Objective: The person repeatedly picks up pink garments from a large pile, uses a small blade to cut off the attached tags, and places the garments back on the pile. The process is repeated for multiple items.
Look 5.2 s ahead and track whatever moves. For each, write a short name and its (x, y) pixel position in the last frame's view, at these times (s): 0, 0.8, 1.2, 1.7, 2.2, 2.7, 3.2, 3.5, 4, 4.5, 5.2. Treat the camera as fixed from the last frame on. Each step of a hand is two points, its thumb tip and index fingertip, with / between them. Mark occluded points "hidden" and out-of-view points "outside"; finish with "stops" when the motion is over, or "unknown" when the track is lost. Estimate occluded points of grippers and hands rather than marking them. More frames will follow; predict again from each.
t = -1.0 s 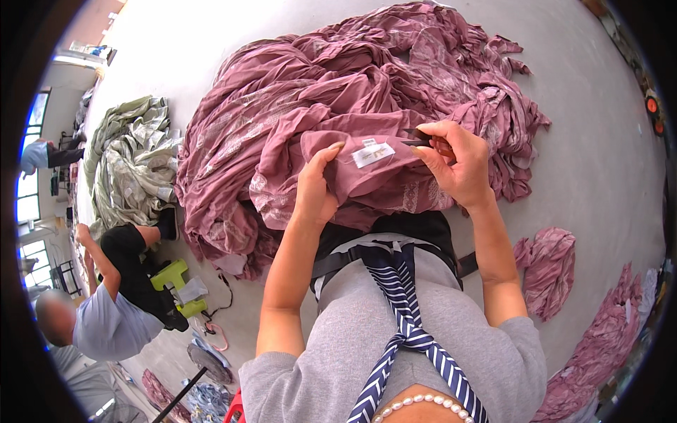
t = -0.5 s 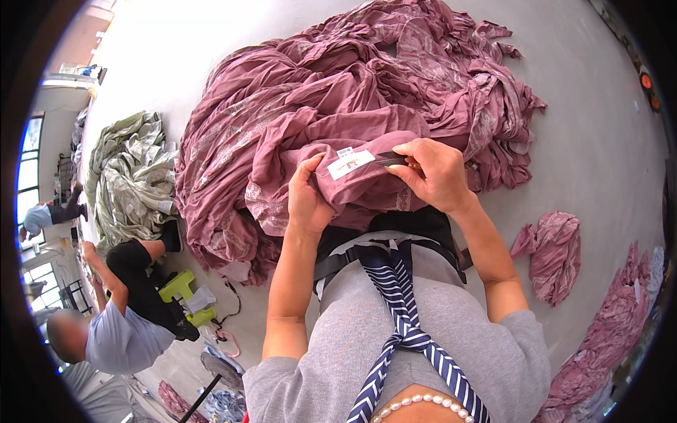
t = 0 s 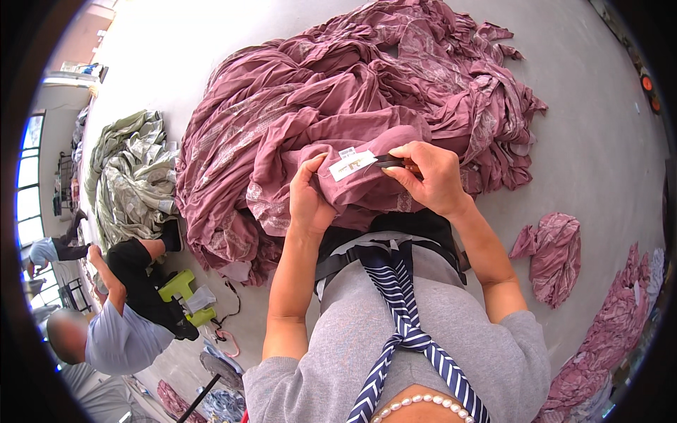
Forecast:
pink garment with white zigzag pattern: (344, 174) (342, 176) (342, 175) (343, 174) (346, 174) (349, 171) (361, 153) (357, 165) (347, 170) (337, 168) (331, 168)
small dark thread snips: (396, 162) (403, 161) (407, 160) (415, 153) (432, 137) (449, 111) (453, 86) (465, 132) (440, 141) (416, 150) (389, 161)
left hand: (316, 158)/(333, 148) (307, 159)/(329, 148) (306, 159)/(327, 147) (306, 160)/(324, 148) (303, 164)/(318, 150) (312, 144)/(324, 131) (367, 170)/(351, 134) (357, 157)/(361, 142) (358, 186)/(364, 180) (344, 172)/(344, 164) (345, 177)/(345, 164)
right hand: (387, 170)/(398, 156) (384, 180)/(393, 152) (391, 170)/(405, 154) (396, 157)/(407, 139) (405, 131)/(410, 130) (411, 111)/(417, 99) (426, 76)/(429, 82) (433, 133)/(436, 109) (370, 165)/(361, 161) (413, 145)/(402, 132) (361, 168)/(364, 158)

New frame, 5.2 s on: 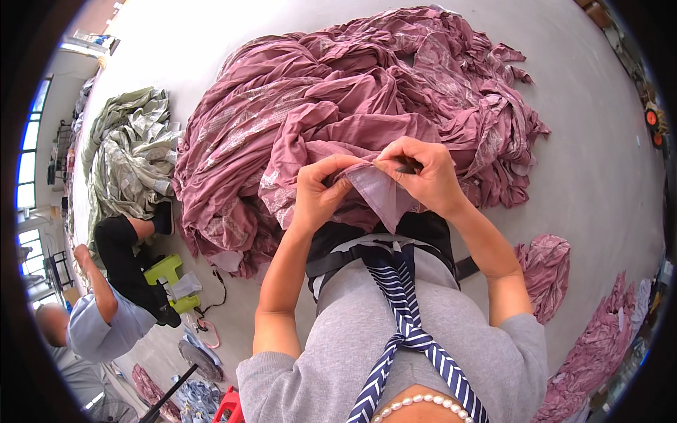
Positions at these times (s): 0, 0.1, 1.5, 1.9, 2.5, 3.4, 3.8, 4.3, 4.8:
pink garment with white zigzag pattern: (349, 164) (348, 165) (349, 164) (347, 165) (337, 162) (352, 167) (351, 184) (198, 173) (297, 158)
small dark thread snips: (407, 164) (413, 159) (392, 151) (397, 168) (360, 176) (417, 175) (426, 192) (423, 167) (420, 146)
left hand: (361, 175)/(362, 162) (361, 178)/(361, 164) (370, 187)/(370, 176) (363, 183)/(365, 173) (367, 185)/(370, 171) (328, 193)/(327, 179) (343, 232)/(356, 197) (51, 223)/(48, 216) (125, 235)/(123, 220)
right hand: (379, 167)/(383, 158) (382, 159)/(386, 156) (372, 157)/(378, 147) (380, 173)/(388, 164) (360, 186)/(360, 166) (405, 176)/(407, 158) (390, 196)/(403, 162) (327, 231)/(325, 168) (424, 151)/(423, 128)

